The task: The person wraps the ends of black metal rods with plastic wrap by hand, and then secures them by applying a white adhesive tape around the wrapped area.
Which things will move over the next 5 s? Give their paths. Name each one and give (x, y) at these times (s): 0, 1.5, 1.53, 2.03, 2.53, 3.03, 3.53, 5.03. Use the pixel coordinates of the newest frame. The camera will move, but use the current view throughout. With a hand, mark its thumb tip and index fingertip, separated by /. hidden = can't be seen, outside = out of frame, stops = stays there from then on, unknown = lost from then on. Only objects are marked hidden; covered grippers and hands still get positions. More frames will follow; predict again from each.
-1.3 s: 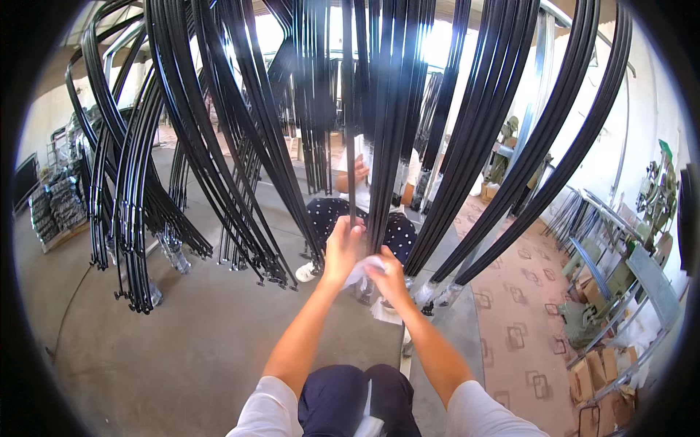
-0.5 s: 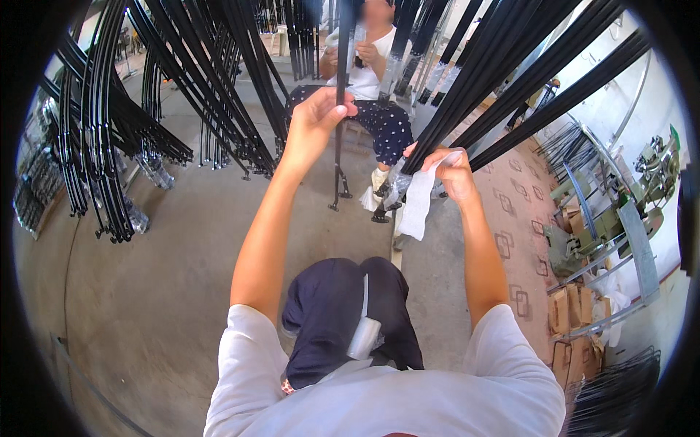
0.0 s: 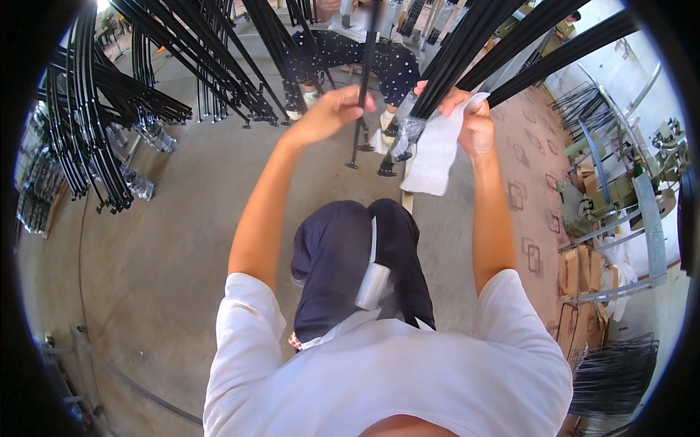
single curved black metal rod: (367, 63) (294, 20) (295, 19) outside outside outside (510, 49) (336, 61)
bundle of curved black metal rods: (452, 60) (506, 35) (504, 35) (544, 8) (552, 12) (547, 43) (528, 62) (349, 68)
white foam strip: (435, 147) (427, 154) (425, 154) (427, 157) (429, 158) (446, 171) (450, 183) (393, 214)
clear plastic wrap: (409, 132) hidden hidden hidden hidden (433, 159) (426, 161) (362, 123)
left hand: (361, 112)/(373, 103) (320, 103)/(325, 105) (319, 103)/(323, 104) (350, 108)/(342, 100) (363, 112)/(357, 103) (362, 108)/(361, 101) (430, 141)/(438, 127) (371, 143)/(361, 112)
right hand: (458, 121)/(444, 114) (425, 142)/(421, 136) (424, 143)/(421, 136) (426, 145)/(423, 138) (426, 144)/(423, 135) (444, 152)/(440, 145) (444, 159)/(440, 154) (398, 191)/(395, 179)

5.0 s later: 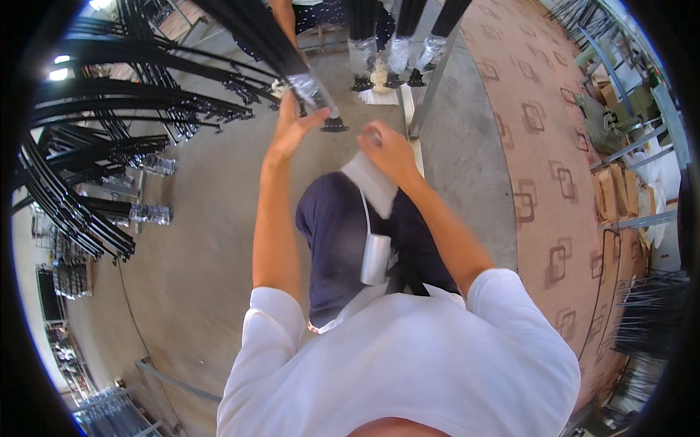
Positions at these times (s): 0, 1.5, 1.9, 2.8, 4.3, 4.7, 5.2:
single curved black metal rod: (254, 44) (218, 41) (205, 41) (224, 54) outside outside (222, 64)
bundle of curved black metal rods: (271, 44) (226, 34) (217, 33) (239, 46) hidden outside (265, 39)
white foam strip: (372, 180) (355, 185) (350, 190) (367, 210) stops
clear plastic wrap: (310, 92) (298, 96) (292, 96) (300, 108) (369, 87) (320, 79) (285, 99)
left hand: (325, 110)/(307, 80) (319, 104)/(311, 99) (295, 103)/(296, 89) (289, 100)/(290, 89) (263, 70)/(283, 74) (242, 61)/(261, 63) (267, 122)/(271, 100)
right hand: (378, 149)/(370, 138) (356, 220)/(354, 197) (358, 215)/(355, 187) (346, 147)/(348, 141) (342, 105)/(347, 106) (292, 110)/(304, 117) (318, 147)/(291, 110)

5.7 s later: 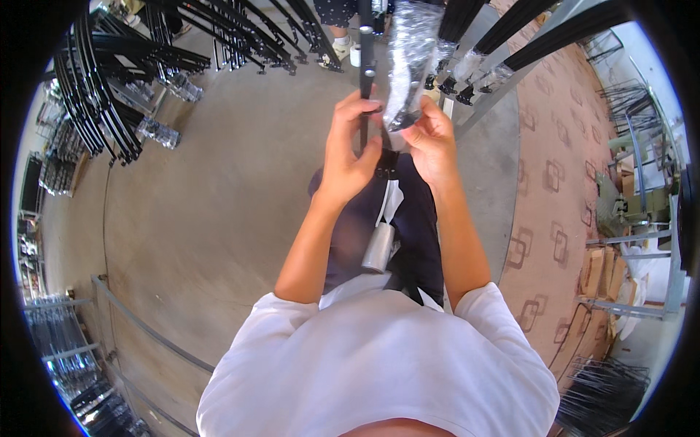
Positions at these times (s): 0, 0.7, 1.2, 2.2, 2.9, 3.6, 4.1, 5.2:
single curved black metal rod: (366, 55) (414, 41) (390, 37) (431, 40) outside (348, 22) (354, 19) outside
bundle of curved black metal rods: (416, 33) (471, 23) (457, 14) (482, 33) outside (394, 14) (407, 11) (373, 2)
clear plastic wrap: (411, 49) (455, 62) (443, 54) (462, 74) (426, 81) (396, 49) (402, 107) (361, 71)
left hand: (377, 137)/(375, 103) (408, 112)/(409, 109) (399, 123)/(398, 116) (415, 166)/(415, 132) (396, 118)/(385, 108) (370, 110)/(383, 102) (385, 118)/(372, 95) (370, 42)/(387, 52)
right hand: (401, 126)/(402, 101) (425, 125)/(415, 103) (425, 115)/(418, 105) (392, 160)/(386, 153) (406, 119)/(392, 106) (423, 90)/(432, 87) (389, 169)/(382, 172) (382, 44)/(346, 40)

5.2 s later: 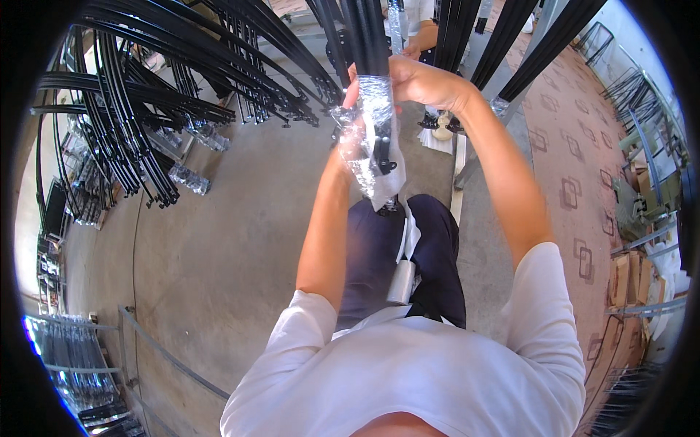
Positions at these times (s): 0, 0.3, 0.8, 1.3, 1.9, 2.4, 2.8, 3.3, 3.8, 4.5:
single curved black metal rod: (337, 49) (332, 50) (342, 55) (332, 55) (302, 49) (305, 31) (305, 31) (361, 23) (351, 40) (344, 54)
bundle of curved black metal rods: (371, 60) (353, 61) (377, 58) (365, 58) (331, 51) (367, 41) (375, 43) (419, 37) (394, 43) (376, 56)
clear plastic wrap: (367, 126) (361, 110) (395, 116) (389, 126) (394, 98) (297, 183) (319, 160) (320, 144) (347, 137) (374, 117)
left hand: (373, 98)/(390, 103) (378, 112)/(384, 115) (374, 153)/(360, 120) (324, 110)/(360, 103) (326, 133)/(345, 120) (377, 118)/(378, 104) (360, 112)/(362, 93) (377, 85)/(370, 85) (380, 134)/(405, 126) (357, 153)/(396, 143)
right hand: (382, 100)/(352, 100) (382, 95)/(378, 92) (441, 104)/(454, 104) (405, 113)/(404, 119) (463, 69)/(459, 68) (305, 299)/(296, 290) (375, 87)/(388, 84) (394, 95)/(361, 86) (412, 70)/(415, 67) (405, 127)/(382, 109)

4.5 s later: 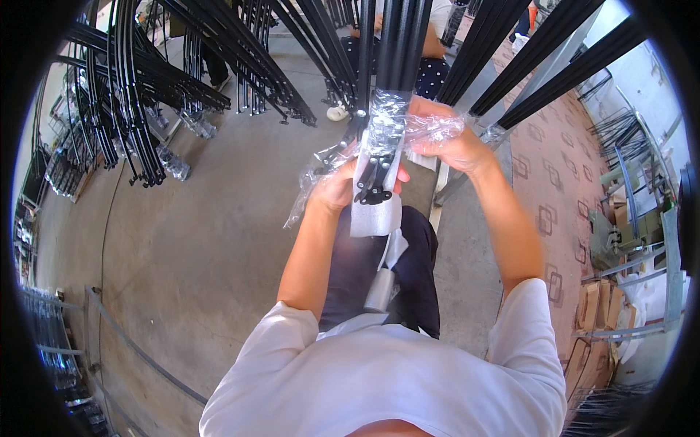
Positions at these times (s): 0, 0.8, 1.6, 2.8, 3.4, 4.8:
single curved black metal rod: (365, 60) (397, 79) (374, 73) (343, 69) (318, 82) (380, 78)
bundle of curved black metal rods: (397, 68) (444, 79) (411, 73) (436, 78) (442, 83) (413, 79)
clear plastic wrap: (385, 126) (426, 132) (418, 196) (362, 142) (355, 164) (320, 101)
left hand: (364, 158)/(398, 154) (395, 177)/(397, 139) (356, 180)/(370, 128) (364, 93)/(357, 98) (297, 106)/(347, 108) (277, 100)/(302, 88)
right hand: (413, 140)/(394, 119) (421, 112)/(406, 101) (521, 272)/(510, 249) (409, 131)/(396, 85) (408, 127)/(387, 86) (381, 107)/(368, 114)

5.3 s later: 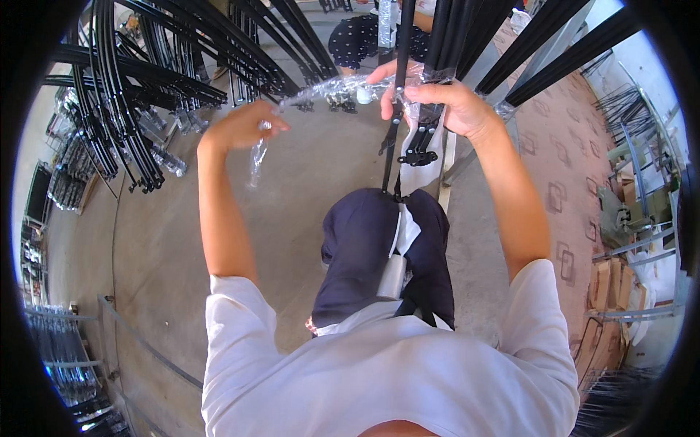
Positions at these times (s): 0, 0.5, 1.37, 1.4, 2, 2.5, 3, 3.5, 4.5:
single curved black metal rod: (402, 57) (399, 65) (383, 63) (382, 62) (383, 54) (385, 57) (380, 58) (369, 60) (389, 63)
bundle of curved black metal rods: (442, 57) (438, 63) (413, 61) (412, 60) (405, 55) (407, 58) (404, 60) (394, 60) (412, 63)
clear plastic wrap: (326, 90) (368, 94) (403, 90) (403, 89) (400, 98) (431, 107) (406, 97) (392, 102) (438, 110)
left hand: (272, 121)/(287, 111) (391, 128)/(380, 113) (374, 114)/(371, 119) (376, 114)/(371, 118) (376, 104)/(366, 98) (375, 95)/(365, 92) (353, 98)/(363, 94) (365, 110)/(361, 107) (379, 89)/(375, 94)
right hand: (407, 92)/(373, 83) (408, 90)/(385, 78) (392, 112)/(399, 75) (391, 112)/(398, 74) (388, 121)/(391, 75) (394, 106)/(397, 83) (383, 104)/(395, 91) (370, 111)/(387, 83) (430, 93)/(431, 103)

